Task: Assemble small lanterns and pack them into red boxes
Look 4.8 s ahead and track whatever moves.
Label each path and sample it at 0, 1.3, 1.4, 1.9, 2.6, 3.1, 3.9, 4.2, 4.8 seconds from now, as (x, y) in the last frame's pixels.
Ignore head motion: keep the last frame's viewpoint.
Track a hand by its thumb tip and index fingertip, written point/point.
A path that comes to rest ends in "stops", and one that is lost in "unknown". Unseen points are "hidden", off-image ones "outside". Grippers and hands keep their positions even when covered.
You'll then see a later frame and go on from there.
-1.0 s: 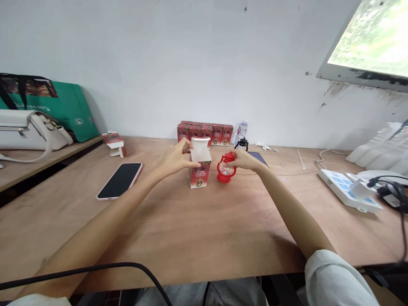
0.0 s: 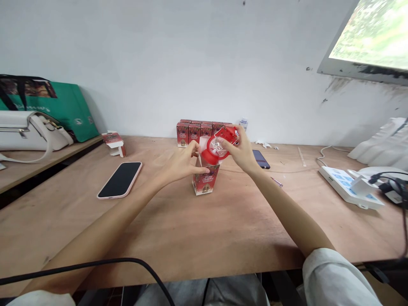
small red lantern: (220, 145) (210, 158) (211, 159) (209, 157) (207, 161) hidden hidden hidden hidden
left hand: (210, 172)/(200, 156) (209, 171)/(200, 158) (209, 172)/(200, 158) (209, 171)/(201, 153) (209, 169)/(207, 153) (208, 170)/(212, 152) (206, 167)/(210, 156) (206, 175)/(201, 154) (206, 177)/(201, 157)
right hand: (220, 139)/(223, 127) (210, 163)/(207, 143) (211, 162)/(208, 144) (208, 164)/(212, 151) (210, 165)/(207, 163) (221, 152)/(220, 141) (209, 155)/(199, 154) (209, 159)/(201, 155) (207, 171)/(198, 162)

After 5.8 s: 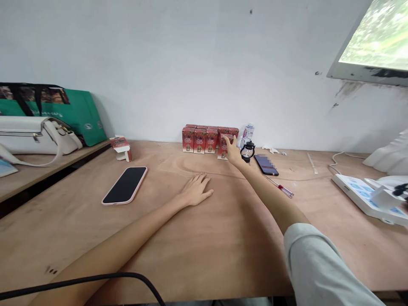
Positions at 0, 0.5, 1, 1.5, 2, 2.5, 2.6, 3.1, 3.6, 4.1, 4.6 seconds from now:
small black lantern: (248, 151) (248, 151) (248, 151) (202, 169) (193, 168) (188, 164) (187, 162) (188, 161) (193, 165) (195, 168) (196, 168)
left hand: (213, 192)/(211, 180) (213, 192)/(210, 179) (213, 191)/(210, 179) (213, 181)/(209, 169) (199, 166)/(196, 162) (197, 165)/(190, 159) (198, 165)/(188, 157) (197, 165)/(189, 158) (199, 170)/(195, 157) (201, 172)/(197, 160) (200, 171)/(197, 161)
right hand: (230, 155)/(224, 137) (225, 147)/(226, 130) (249, 150)/(251, 143) (210, 164)/(208, 167) (235, 167)/(239, 159) (213, 190)/(211, 180) (207, 195)/(204, 183) (244, 170)/(243, 169) (217, 186)/(212, 186) (209, 186)/(209, 189) (204, 170)/(205, 173)

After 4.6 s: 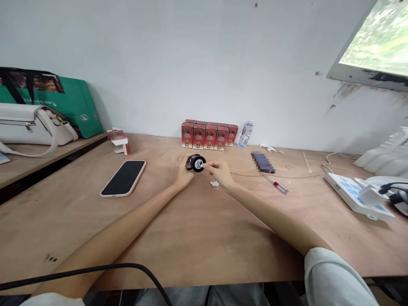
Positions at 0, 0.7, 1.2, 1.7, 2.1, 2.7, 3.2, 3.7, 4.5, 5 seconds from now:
left hand: (198, 166)/(196, 156) (194, 166)/(195, 154) (198, 165)/(195, 152) (200, 167)/(196, 153) (201, 168)/(199, 155) (201, 167)/(196, 153) (194, 165)/(193, 152) (198, 165)/(205, 160) (197, 163)/(189, 156) (197, 164)/(192, 156)
right hand: (203, 165)/(203, 168) (204, 161)/(209, 169) (213, 183)/(210, 183) (203, 165)/(202, 166) (203, 168)/(200, 170) (215, 172)/(211, 174) (205, 163)/(203, 169) (207, 165)/(200, 168) (205, 177)/(205, 173) (205, 167)/(207, 162)

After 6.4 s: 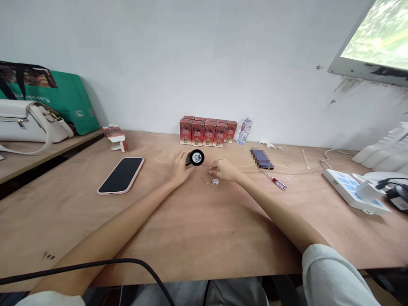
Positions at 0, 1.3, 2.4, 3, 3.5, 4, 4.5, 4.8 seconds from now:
right hand: (212, 172)/(209, 172) (204, 165)/(199, 167) (217, 177)/(210, 177) (208, 176)/(211, 176) (205, 161)/(208, 163) (205, 164)/(199, 165) (205, 175)/(193, 157) (213, 161)/(207, 141)

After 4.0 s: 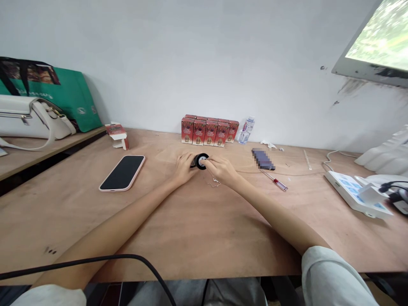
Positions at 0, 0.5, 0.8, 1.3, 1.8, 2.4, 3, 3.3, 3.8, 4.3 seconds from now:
small black lantern: (199, 162) (196, 159) (195, 156) (195, 158) (193, 154) (194, 155) (199, 161) stops
small white battery cover: (216, 179) (216, 179) (216, 179) (216, 179) (216, 179) (216, 175) (213, 153) (210, 157) (204, 162) (205, 162)
left hand: (200, 166)/(200, 156) (197, 164)/(195, 154) (200, 162)/(194, 150) (199, 163)/(196, 153) (198, 161)/(191, 151) (199, 162)/(192, 151) (201, 166)/(199, 155) (202, 167)/(200, 156) stops
right hand: (206, 163)/(199, 164) (205, 174)/(194, 156) (214, 160)/(208, 141) (209, 171)/(197, 154) (224, 174)/(219, 174) (215, 174)/(212, 178) (209, 157)/(212, 156) (208, 158)/(212, 154) (204, 161)/(204, 161) (204, 160)/(205, 161)

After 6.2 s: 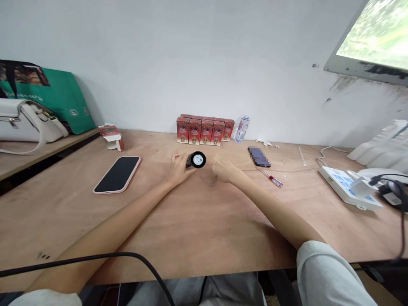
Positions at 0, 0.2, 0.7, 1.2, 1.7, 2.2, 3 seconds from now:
right hand: (219, 174)/(214, 174) (219, 173)/(216, 173) (211, 159)/(213, 161) (209, 155)/(202, 156) (205, 161)/(202, 163) stops

